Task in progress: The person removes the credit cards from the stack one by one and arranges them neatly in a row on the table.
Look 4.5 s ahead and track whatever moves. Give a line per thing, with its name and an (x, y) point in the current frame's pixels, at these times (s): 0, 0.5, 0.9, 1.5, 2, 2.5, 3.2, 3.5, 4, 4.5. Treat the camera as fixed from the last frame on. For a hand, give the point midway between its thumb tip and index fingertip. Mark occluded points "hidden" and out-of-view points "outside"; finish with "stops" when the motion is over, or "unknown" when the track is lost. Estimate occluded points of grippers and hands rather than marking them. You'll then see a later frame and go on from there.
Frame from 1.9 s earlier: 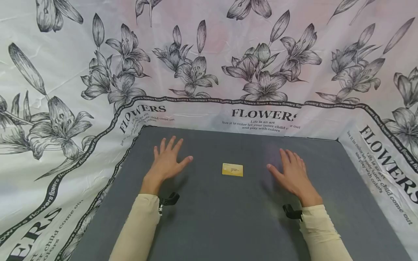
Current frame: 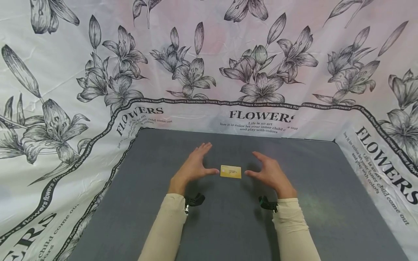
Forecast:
left hand: (218, 158) (221, 161) (224, 164) (225, 166) (226, 167) (226, 169) stops
right hand: (253, 162) (248, 164) (244, 167) (242, 169) stops

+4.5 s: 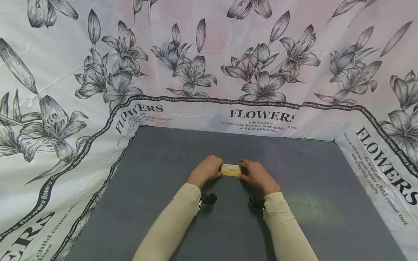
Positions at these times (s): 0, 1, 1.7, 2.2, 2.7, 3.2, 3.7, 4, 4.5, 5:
yellow card: (231, 170) (226, 163) (213, 164) (203, 168) (193, 169) (183, 173) (177, 177) (174, 178) (165, 183) (161, 186)
left hand: (226, 171) (221, 162) (208, 162) (198, 165) (189, 167) (179, 170) (172, 174) (169, 175) (162, 179) (158, 182)
right hand: (242, 170) (237, 164) (226, 165) (216, 167) (206, 169) (196, 172) (189, 177) (186, 178) (179, 182) (174, 186)

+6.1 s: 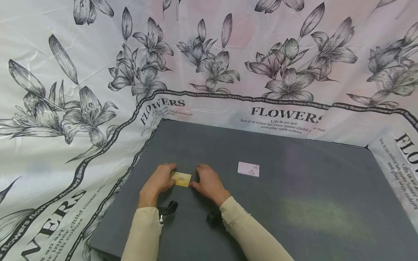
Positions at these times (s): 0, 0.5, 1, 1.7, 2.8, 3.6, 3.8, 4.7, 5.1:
left hand: (179, 173) (192, 165) (206, 162) (223, 159) (239, 162) (244, 166) stops
right hand: (197, 176) (209, 168) (222, 163) (243, 162) (257, 165) (260, 170) stops

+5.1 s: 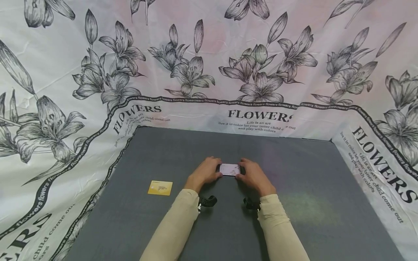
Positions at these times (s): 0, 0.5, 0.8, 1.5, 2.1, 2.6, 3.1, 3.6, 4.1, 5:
pink card: (229, 170) (229, 168) (227, 168) (222, 168) (215, 169) (208, 172) (200, 176) (193, 180) (188, 182) (184, 186)
left hand: (225, 167) (224, 166) (223, 165) (217, 166) (211, 168) (203, 170) (196, 173) (189, 177) (185, 180) (180, 183)
right hand: (240, 169) (240, 167) (239, 166) (233, 167) (228, 169) (220, 172) (213, 176) (205, 180) (201, 182) (196, 187)

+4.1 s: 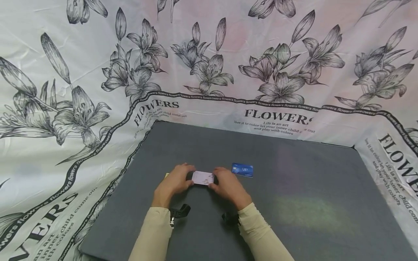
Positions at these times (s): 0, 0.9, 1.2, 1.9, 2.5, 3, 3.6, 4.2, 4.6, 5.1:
pink card: (202, 178) (198, 182) (196, 183) (194, 184) (196, 185) (202, 185) stops
left hand: (198, 175) (194, 179) (193, 179) (191, 181) (193, 178) (202, 172) (217, 167) (227, 162) (230, 162) (235, 163)
right hand: (214, 179) (209, 183) (209, 185) (207, 186) (210, 182) (221, 173) (238, 167) (251, 164) (254, 166) (255, 168)

